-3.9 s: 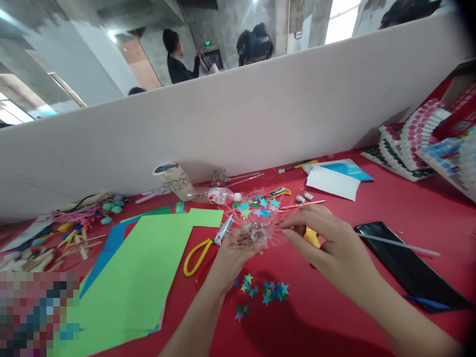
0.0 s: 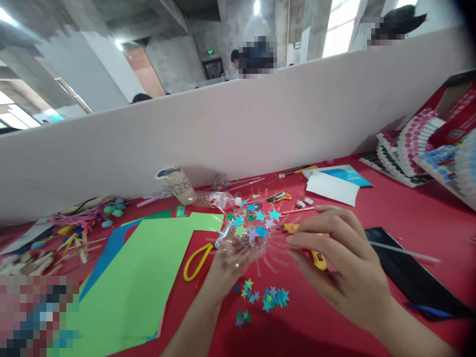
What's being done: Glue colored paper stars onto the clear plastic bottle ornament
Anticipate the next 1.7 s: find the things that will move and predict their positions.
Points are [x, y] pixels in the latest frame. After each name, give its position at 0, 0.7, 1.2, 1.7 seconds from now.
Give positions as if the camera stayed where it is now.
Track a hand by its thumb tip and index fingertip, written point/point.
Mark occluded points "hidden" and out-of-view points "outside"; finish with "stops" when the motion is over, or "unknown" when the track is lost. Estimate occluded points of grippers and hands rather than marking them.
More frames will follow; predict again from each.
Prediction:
right hand: [297, 247]/[289, 248] [291, 249]/[280, 237] [293, 254]/[291, 260] [292, 248]/[281, 245]

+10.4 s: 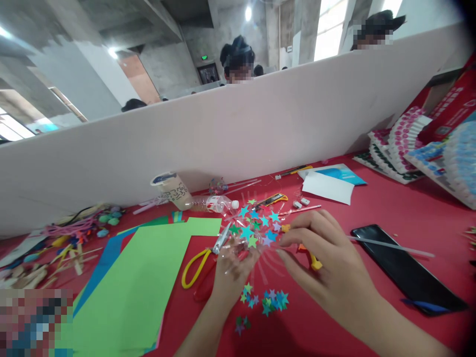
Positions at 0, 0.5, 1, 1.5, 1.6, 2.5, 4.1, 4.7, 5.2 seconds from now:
clear plastic bottle ornament with stars: [257, 231] [255, 237] [254, 241] [253, 245] [255, 245] [255, 248] stops
right hand: [288, 249]/[280, 250] [306, 231]/[300, 232] [286, 239]/[282, 241] [270, 231]/[265, 222] [271, 233]/[265, 224] [276, 229]/[274, 221] [308, 247]/[321, 251] [313, 241]/[314, 241] unknown

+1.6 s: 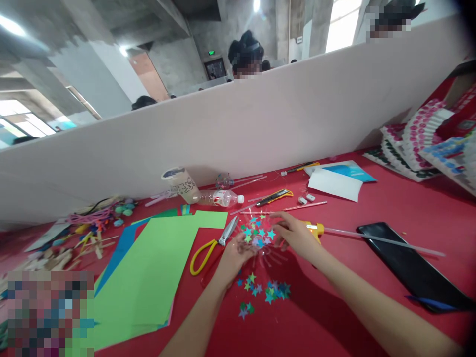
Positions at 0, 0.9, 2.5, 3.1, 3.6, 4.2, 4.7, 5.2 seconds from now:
small dark green paper star: [250, 308] [250, 308] [250, 308] [250, 308] [250, 308] [252, 309] [253, 303] [255, 297]
left hand: [257, 250]/[252, 238] [238, 256]/[239, 240] [251, 282]/[255, 282] [262, 291]/[262, 296] [250, 281]/[253, 285] [256, 312]/[256, 309] [247, 312]/[255, 313] [249, 296]/[251, 302]
right hand: [275, 227]/[269, 218] [280, 223]/[278, 215] [312, 242]/[324, 246] [317, 235]/[317, 236] unknown

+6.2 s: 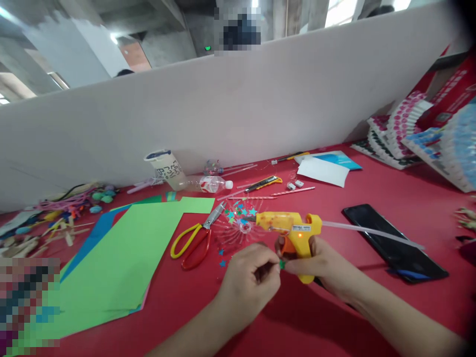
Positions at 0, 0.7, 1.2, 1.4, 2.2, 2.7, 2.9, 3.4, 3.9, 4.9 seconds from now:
yellow hot glue gun: [293, 229] [301, 255] [304, 241] [308, 236] [300, 252] [300, 250] [301, 250] [299, 249] [299, 250] [300, 221]
small dark green paper star: [282, 265] [274, 259] [269, 255] [255, 240] [245, 231] [244, 231] [244, 230] [244, 230] [250, 240] [262, 260]
left hand: [272, 268]/[279, 279] [280, 257]/[280, 273] [271, 255]/[271, 263] [257, 244]/[257, 249] [243, 235]/[247, 242] [243, 236]/[246, 243] [243, 236]/[246, 243] [244, 236]/[246, 244] [242, 240]/[248, 244] [260, 260]/[262, 274]
right hand: [285, 269]/[280, 256] [280, 261]/[280, 259] [286, 255]/[282, 251] [293, 252]/[287, 252] [287, 265]/[283, 262] [288, 264]/[283, 266] [289, 264]/[285, 264] [287, 263]/[284, 266] [286, 264]/[284, 260] [299, 228]/[313, 238]

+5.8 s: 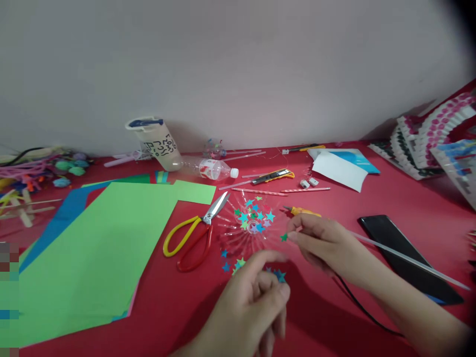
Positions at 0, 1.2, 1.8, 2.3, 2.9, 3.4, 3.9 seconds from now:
small dark green paper star: [284, 238] [273, 237] stops
left hand: [289, 283]/[287, 266] [291, 295]/[261, 240] [287, 278]/[268, 237] [281, 276]/[270, 234] [280, 274]/[271, 233] [284, 276]/[268, 236] [287, 281]/[265, 242]
right hand: [291, 235]/[293, 243] [275, 231]/[278, 237] [274, 230]/[278, 238] [274, 232]/[276, 236] [278, 238]/[271, 234] [277, 240]/[273, 241] [275, 238]/[275, 242]

